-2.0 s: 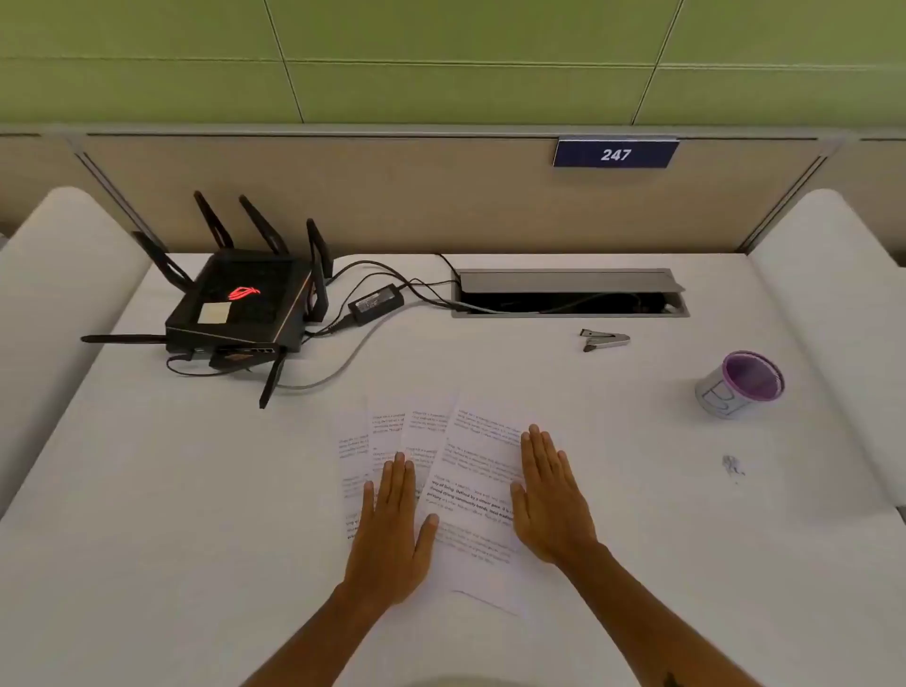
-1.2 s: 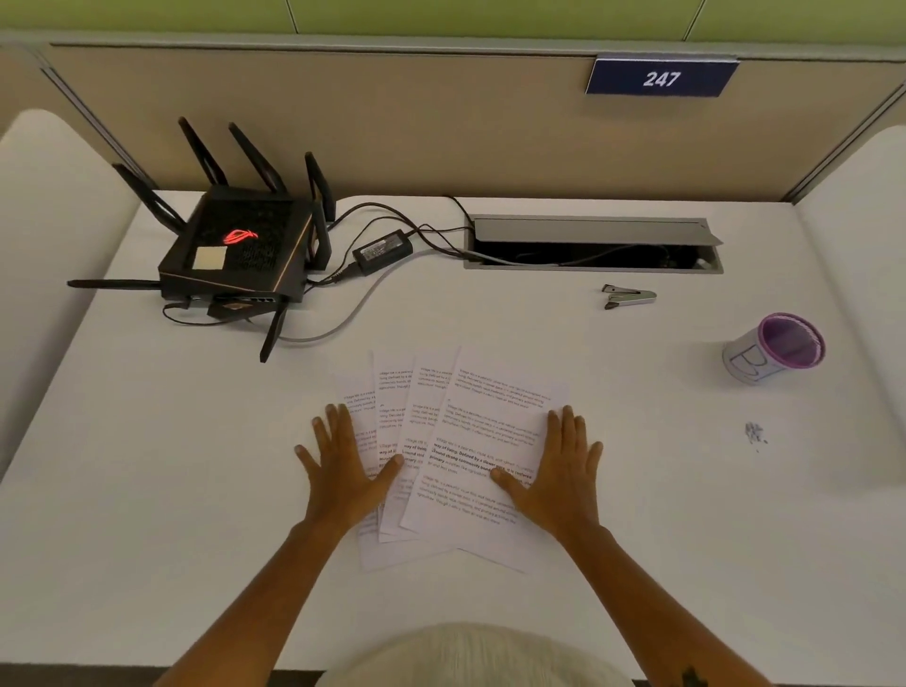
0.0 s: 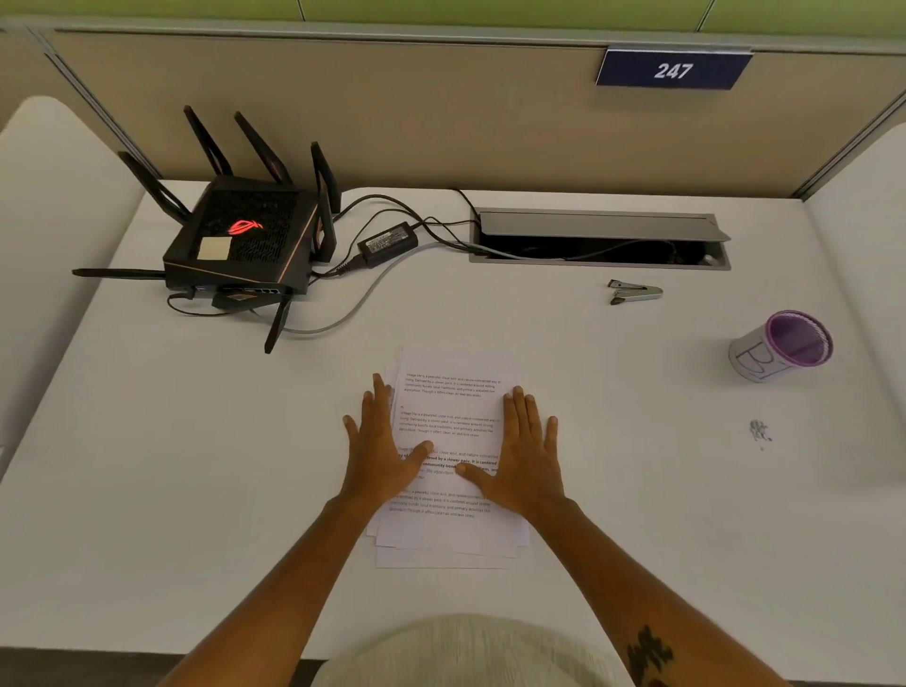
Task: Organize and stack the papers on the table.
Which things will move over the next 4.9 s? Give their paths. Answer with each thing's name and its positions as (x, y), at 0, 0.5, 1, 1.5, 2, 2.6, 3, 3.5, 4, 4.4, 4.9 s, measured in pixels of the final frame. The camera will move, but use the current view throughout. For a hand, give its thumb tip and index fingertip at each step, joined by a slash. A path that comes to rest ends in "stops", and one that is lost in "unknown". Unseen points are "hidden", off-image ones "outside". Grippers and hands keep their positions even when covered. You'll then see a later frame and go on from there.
stack of printed paper sheets: (449, 453) (450, 454) (453, 452) (464, 433) (485, 382) (485, 381) (481, 394) (421, 381) (466, 406) (477, 415) (472, 430)
left hand: (432, 435)/(376, 375) (434, 429)/(380, 369) (419, 429)/(355, 381) (421, 429)/(400, 384) (424, 385)/(410, 354) (437, 390)/(398, 345) (432, 393)/(428, 389) (404, 401)/(387, 377) (384, 388)/(371, 374) (409, 414)/(404, 400) (394, 412)/(386, 409)
right hand: (457, 462)/(511, 395) (457, 462)/(512, 395) (456, 464)/(512, 395) (501, 431)/(525, 399) (522, 391)/(542, 365) (521, 400)/(551, 363) (516, 408)/(523, 387) (507, 430)/(509, 405) (564, 392)/(557, 383) (555, 423)/(558, 407) (552, 427)/(554, 414)

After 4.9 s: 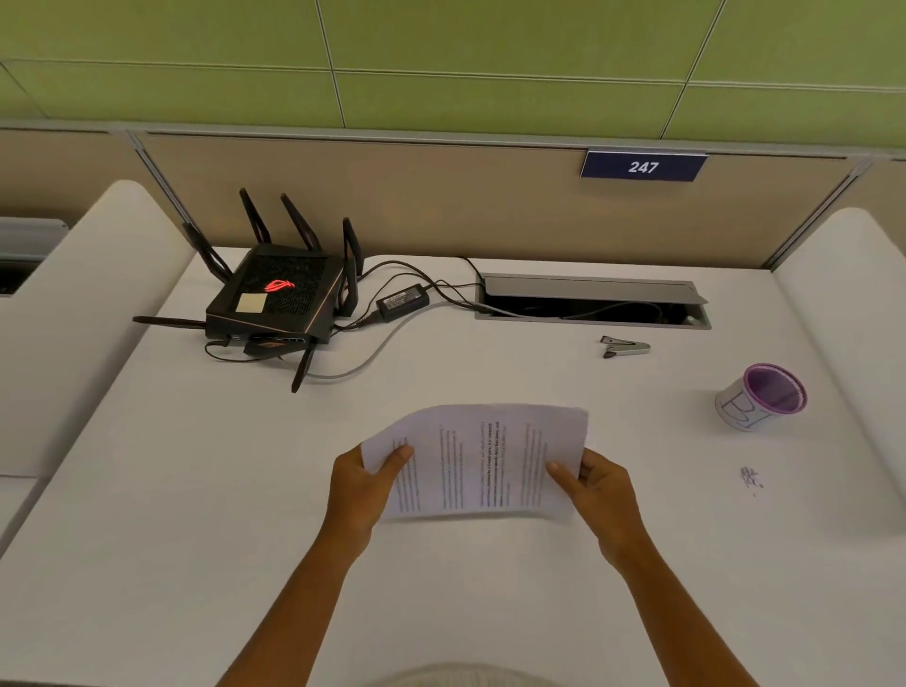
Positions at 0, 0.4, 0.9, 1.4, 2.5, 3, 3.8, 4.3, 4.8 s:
stack of printed paper sheets: (477, 460) (469, 443) (489, 446) (496, 440) (448, 465) (498, 464) (499, 435) (497, 444) (499, 460)
left hand: (406, 444)/(399, 441) (408, 457)/(391, 446) (424, 449)/(417, 427) (452, 433)/(447, 422) (398, 472)/(386, 454) (479, 435)/(429, 363) (444, 413)/(443, 402) (444, 437)/(447, 424) (448, 424)/(453, 413)
right hand: (550, 462)/(552, 449) (529, 451)/(529, 432) (536, 431)/(533, 416) (534, 447)/(534, 431) (522, 464)/(524, 455) (526, 406)/(503, 399) (549, 432)/(550, 411) (542, 455)/(541, 437) (544, 448)/(546, 429)

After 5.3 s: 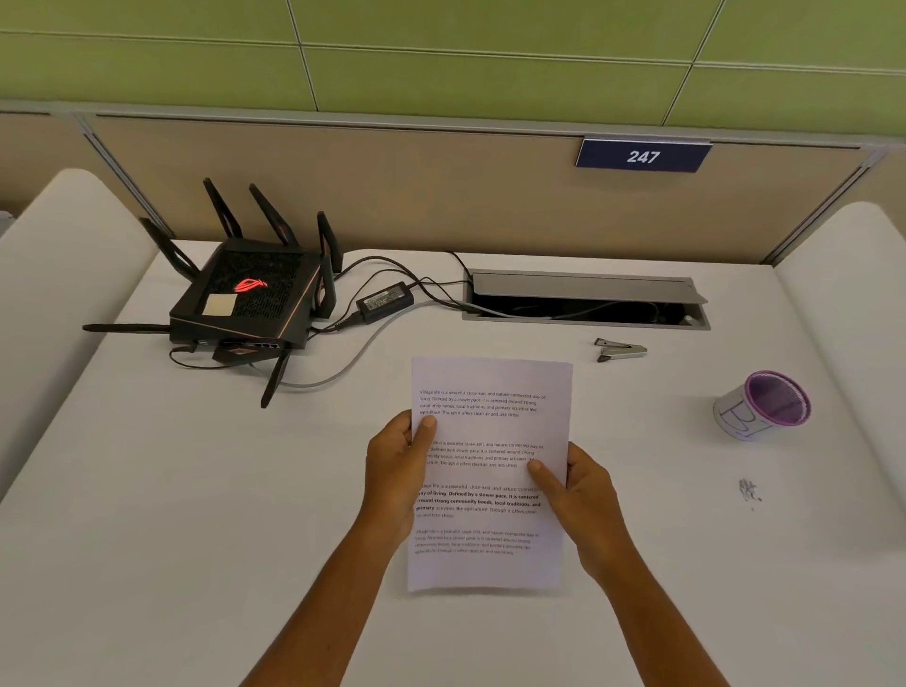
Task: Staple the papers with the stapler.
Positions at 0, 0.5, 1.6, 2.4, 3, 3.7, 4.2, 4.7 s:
stack of printed paper sheets: (487, 475) (464, 480) (469, 508) (451, 573) (445, 583) (420, 583) (441, 590) (454, 568)
small silver stapler: (620, 350) (620, 350) (551, 377) (509, 437) (504, 446) (494, 449) (493, 445) (510, 422)
left hand: (424, 414)/(437, 412) (421, 416)/(432, 418) (442, 437)/(452, 439) (450, 480)/(456, 488) (447, 487)/(452, 491) (490, 476)/(482, 435) (494, 460)/(488, 443) (462, 464)/(442, 406)
right hand: (534, 456)/(534, 446) (603, 378)/(615, 340) (533, 396)/(525, 367) (487, 466)/(472, 426) (481, 471)/(470, 439) (483, 462)/(474, 450) (480, 452)/(478, 447) (497, 453)/(474, 401)

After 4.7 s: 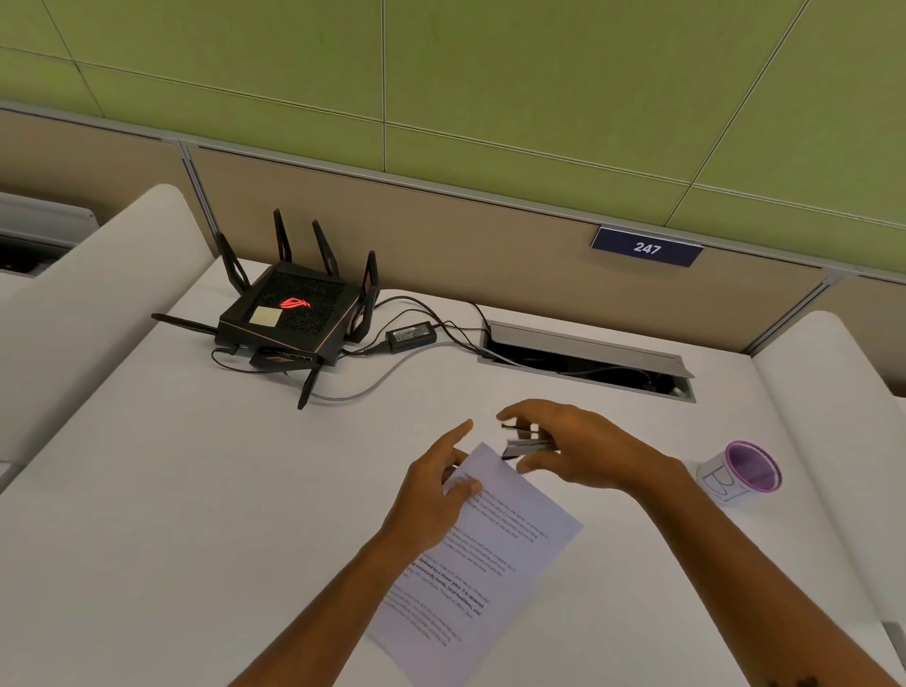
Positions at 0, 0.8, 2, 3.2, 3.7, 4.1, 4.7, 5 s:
stack of printed paper sheets: (467, 567) (483, 524) (509, 501) (464, 481) (459, 450) (447, 430) stops
small silver stapler: (528, 442) (533, 512) (581, 484) (559, 506) (528, 447) (510, 429) stops
left hand: (483, 474)/(471, 420) (479, 443)/(482, 426) (548, 534)/(493, 434) (424, 463)/(416, 427) (415, 434)/(409, 407) (420, 424)/(407, 399) (426, 431)/(411, 403) (429, 429)/(413, 402)
right hand: (514, 468)/(498, 421) (496, 481)/(507, 459) (536, 455)/(524, 445) (522, 493)/(531, 486) (503, 444)/(513, 441) (486, 432)/(499, 431) stops

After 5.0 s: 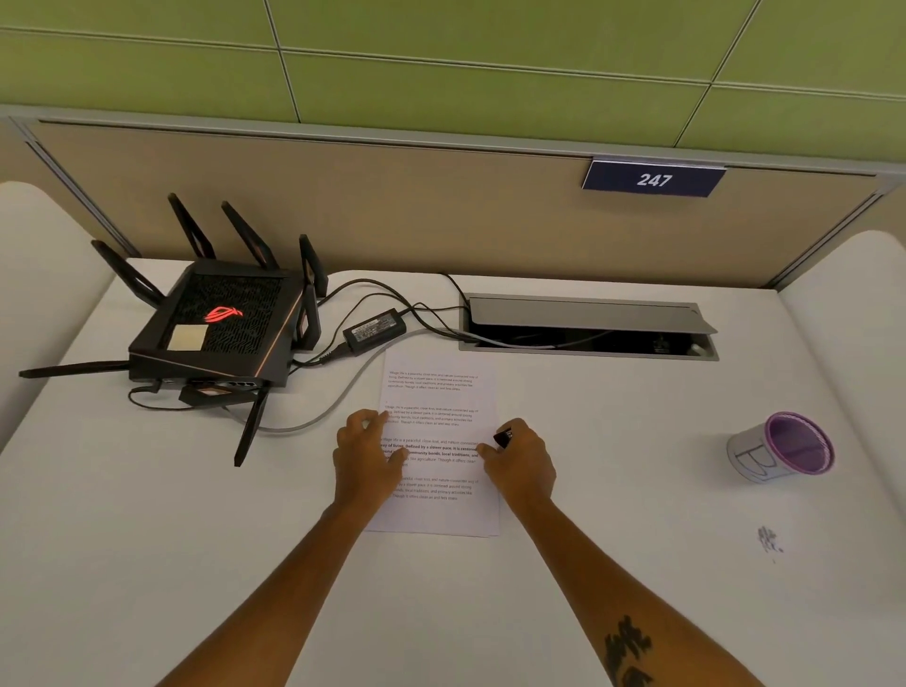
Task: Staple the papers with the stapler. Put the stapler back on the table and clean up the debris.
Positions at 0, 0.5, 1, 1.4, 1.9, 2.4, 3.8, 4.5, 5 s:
small silver stapler: (503, 438) (549, 432) (610, 395) (617, 382) (616, 380) (615, 382) (639, 390) stops
left hand: (409, 449)/(386, 416) (412, 477)/(388, 439) (423, 500)/(396, 453) (426, 501)/(398, 458) (433, 496)/(400, 458) (429, 497)/(398, 459) (677, 611)/(638, 531) (661, 595)/(636, 532) (656, 590)/(636, 530)
right hand: (481, 445)/(501, 435) (542, 446)/(549, 419) (616, 408)/(612, 383) (624, 389)/(616, 366) (622, 385)/(616, 365) (624, 387)/(615, 367) (780, 579)/(803, 538) (763, 571)/(808, 541) (733, 552)/(792, 547)

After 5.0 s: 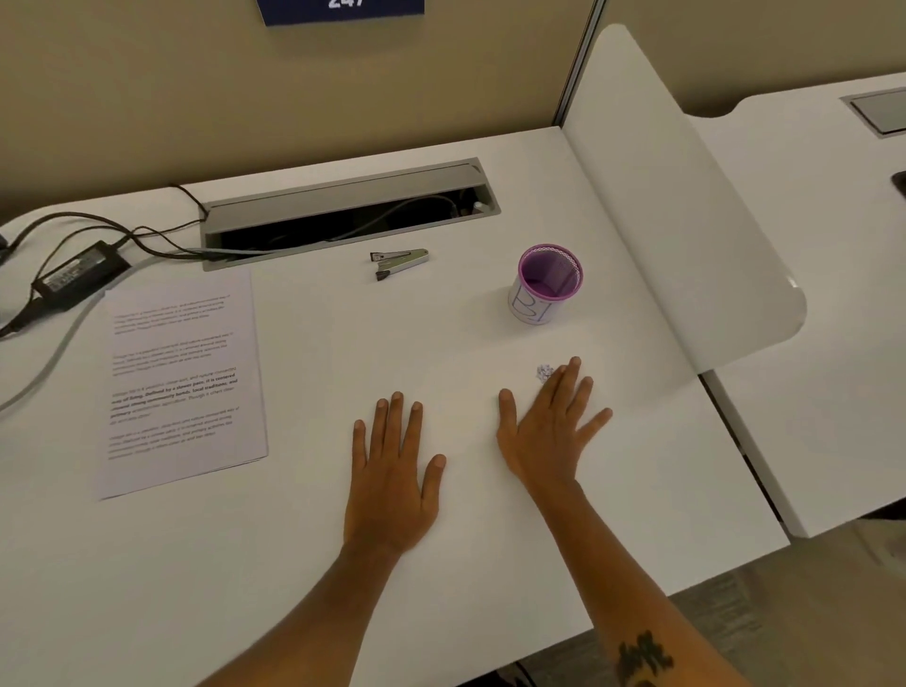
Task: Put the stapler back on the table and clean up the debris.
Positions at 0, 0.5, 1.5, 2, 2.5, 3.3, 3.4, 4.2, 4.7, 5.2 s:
small pile of paper scraps: (545, 373) (552, 370) (564, 366) (577, 269) (541, 287) stops
right hand: (507, 396)/(564, 374) (548, 390)/(535, 364) (565, 366)/(564, 357) (578, 272)/(580, 264) (576, 254)/(565, 249) (554, 390)/(573, 353) (543, 403)/(559, 355) (506, 412)/(529, 366) (546, 391)/(557, 365) (542, 379)/(545, 370)

